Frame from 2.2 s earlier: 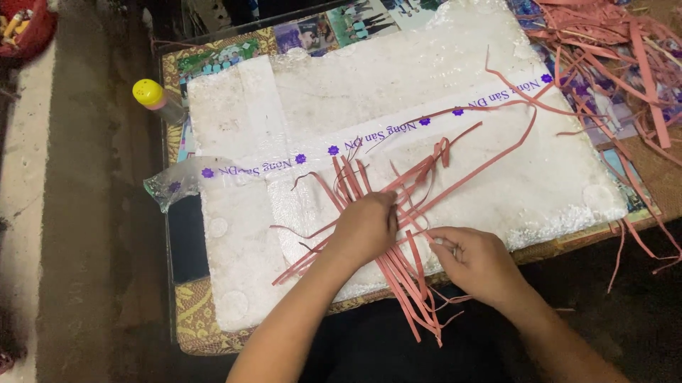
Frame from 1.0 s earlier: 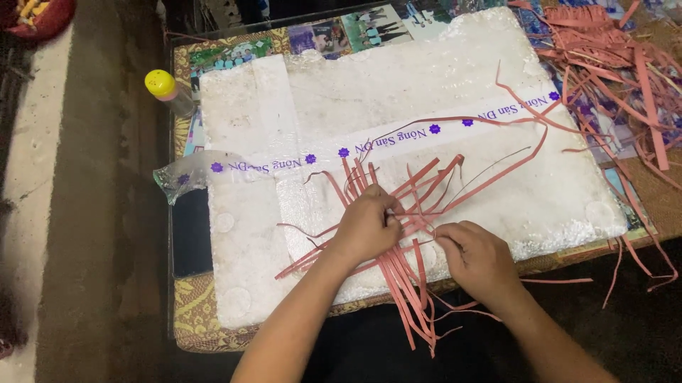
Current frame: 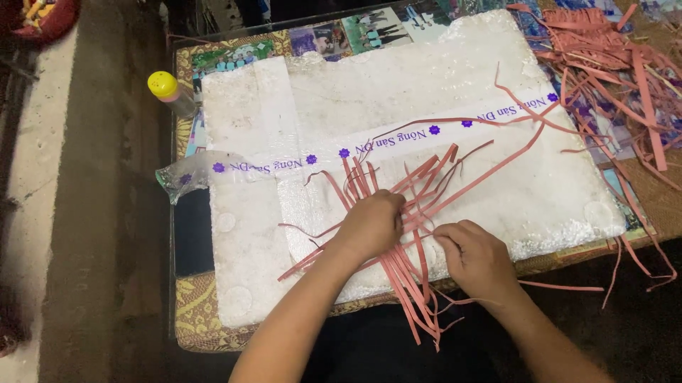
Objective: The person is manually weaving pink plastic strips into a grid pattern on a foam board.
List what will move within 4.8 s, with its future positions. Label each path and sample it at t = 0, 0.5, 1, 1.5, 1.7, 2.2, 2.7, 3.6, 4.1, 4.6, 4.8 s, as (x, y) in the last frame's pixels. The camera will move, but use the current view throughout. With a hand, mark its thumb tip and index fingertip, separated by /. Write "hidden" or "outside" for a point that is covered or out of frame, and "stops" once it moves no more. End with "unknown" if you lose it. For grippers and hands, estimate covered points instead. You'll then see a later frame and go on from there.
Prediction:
left hand: (395, 220)/(404, 209) (394, 217)/(407, 201) (394, 209)/(404, 200) (391, 203)/(390, 205) (388, 201)/(392, 203) (375, 193)/(382, 185) (394, 192)/(394, 192) (387, 191)/(390, 200) (386, 207)/(394, 193) (388, 202)/(394, 193) (385, 201)/(394, 193)
right hand: (441, 233)/(432, 236) (435, 232)/(429, 227) (439, 228)/(430, 226) (434, 238)/(432, 234) (449, 252)/(447, 246) (450, 252)/(443, 246) (448, 258)/(442, 251) (444, 259)/(445, 253) (441, 258)/(448, 261) (443, 260)/(446, 256) (432, 246)/(436, 239)

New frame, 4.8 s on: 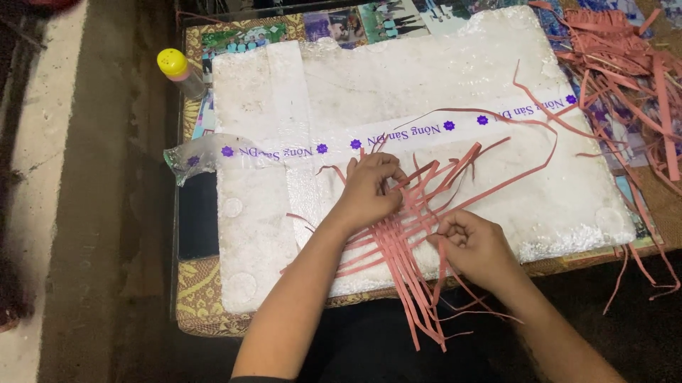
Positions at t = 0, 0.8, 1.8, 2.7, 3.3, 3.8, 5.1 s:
woven grid of pink plastic strips: (390, 228) (391, 223) (387, 223) (388, 224) (390, 226) (393, 229) (379, 217)
left hand: (394, 196)/(403, 188) (390, 236)/(383, 202) (391, 240)/(384, 210) (390, 241)/(384, 213) (391, 243)/(385, 214) (395, 243)/(378, 207) (390, 238)/(358, 203)
right hand: (438, 244)/(442, 237) (453, 278)/(452, 251) (443, 273)/(438, 256) (419, 252)/(416, 243) (416, 265)/(414, 249) (409, 226)/(406, 215) (397, 200)/(391, 192)

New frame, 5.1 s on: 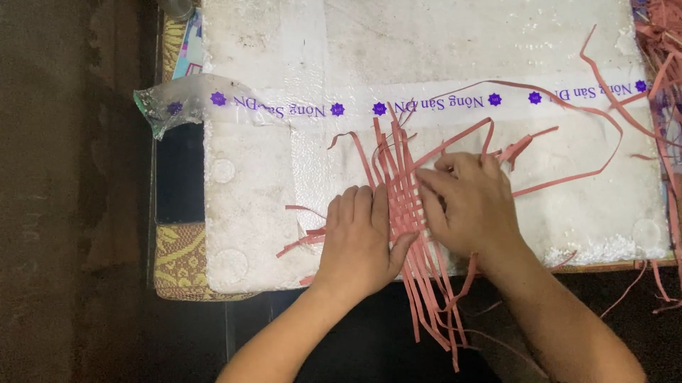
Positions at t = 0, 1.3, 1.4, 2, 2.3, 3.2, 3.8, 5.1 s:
left hand: (413, 234)/(380, 188) (403, 208)/(381, 193) (403, 208)/(381, 195) (408, 224)/(385, 206) (406, 229)/(383, 203) (411, 224)/(386, 196) (408, 229)/(378, 200) (409, 226)/(387, 195)
right hand: (427, 191)/(419, 178) (417, 189)/(415, 186) (416, 189)/(414, 188) (415, 216)/(416, 191) (411, 215)/(416, 192) (416, 212)/(414, 196) (419, 213)/(410, 196) (427, 206)/(429, 188)

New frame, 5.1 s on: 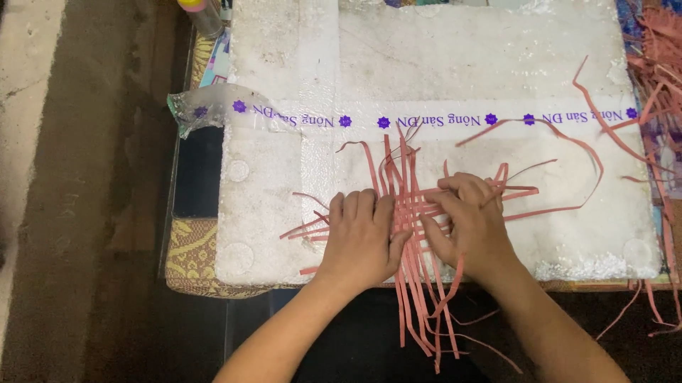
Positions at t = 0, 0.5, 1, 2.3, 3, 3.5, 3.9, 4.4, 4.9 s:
left hand: (407, 235)/(388, 205) (403, 236)/(381, 201) (404, 238)/(384, 203) (399, 232)/(383, 204) (401, 230)/(389, 215) (404, 227)/(403, 195) (409, 226)/(408, 193) (411, 225)/(418, 199) (413, 222)/(420, 193)
right hand: (425, 218)/(428, 201) (425, 221)/(420, 205) (423, 211)/(424, 198) (401, 211)/(407, 201) (424, 214)/(416, 210) (433, 241)/(424, 225) (443, 252)/(432, 229) (437, 252)/(428, 224) (436, 257)/(426, 224)

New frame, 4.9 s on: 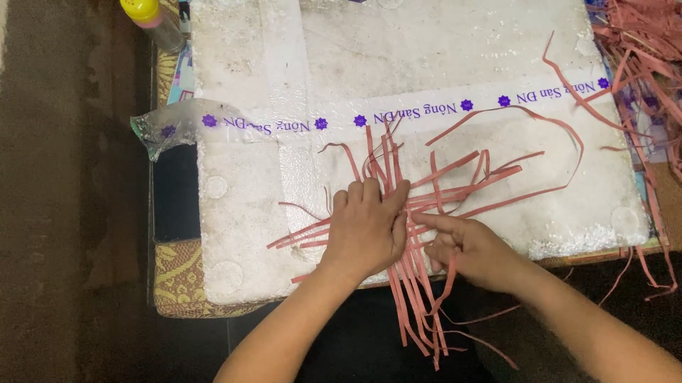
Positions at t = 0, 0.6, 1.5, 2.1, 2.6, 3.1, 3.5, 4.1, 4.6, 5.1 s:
woven grid of pink plastic strips: (401, 214) (398, 215) (399, 217) (387, 218) stops
left hand: (402, 218)/(405, 187) (399, 213)/(405, 190) (400, 222)/(386, 190) (406, 248)/(382, 208) (405, 245)/(384, 207) (407, 242)/(372, 196) (407, 243)/(373, 201) (405, 242)/(371, 200) (397, 256)/(372, 201) (397, 256)/(370, 200)
right hand: (430, 250)/(415, 217) (425, 247)/(411, 219) (425, 254)/(409, 216) (415, 235)/(398, 200) (396, 212)/(392, 188) (395, 210)/(392, 191) (394, 211)/(393, 195) (418, 222)/(409, 214) (418, 221)/(415, 217) (413, 220)/(417, 216)

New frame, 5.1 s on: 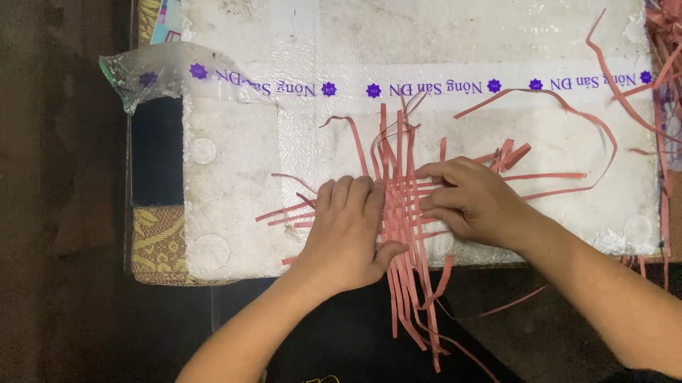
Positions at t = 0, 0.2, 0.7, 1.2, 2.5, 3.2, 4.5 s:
left hand: (402, 249)/(380, 186) (404, 250)/(382, 187) (408, 251)/(384, 190) (406, 247)/(391, 200) (384, 247)/(387, 242) (394, 245)/(389, 236) (397, 254)/(389, 220)
right hand: (423, 212)/(427, 207) (422, 212)/(425, 208) (421, 216)/(422, 211) (424, 216)/(423, 212) (414, 244)/(410, 233) (413, 246)/(412, 232) (409, 243)/(414, 192)

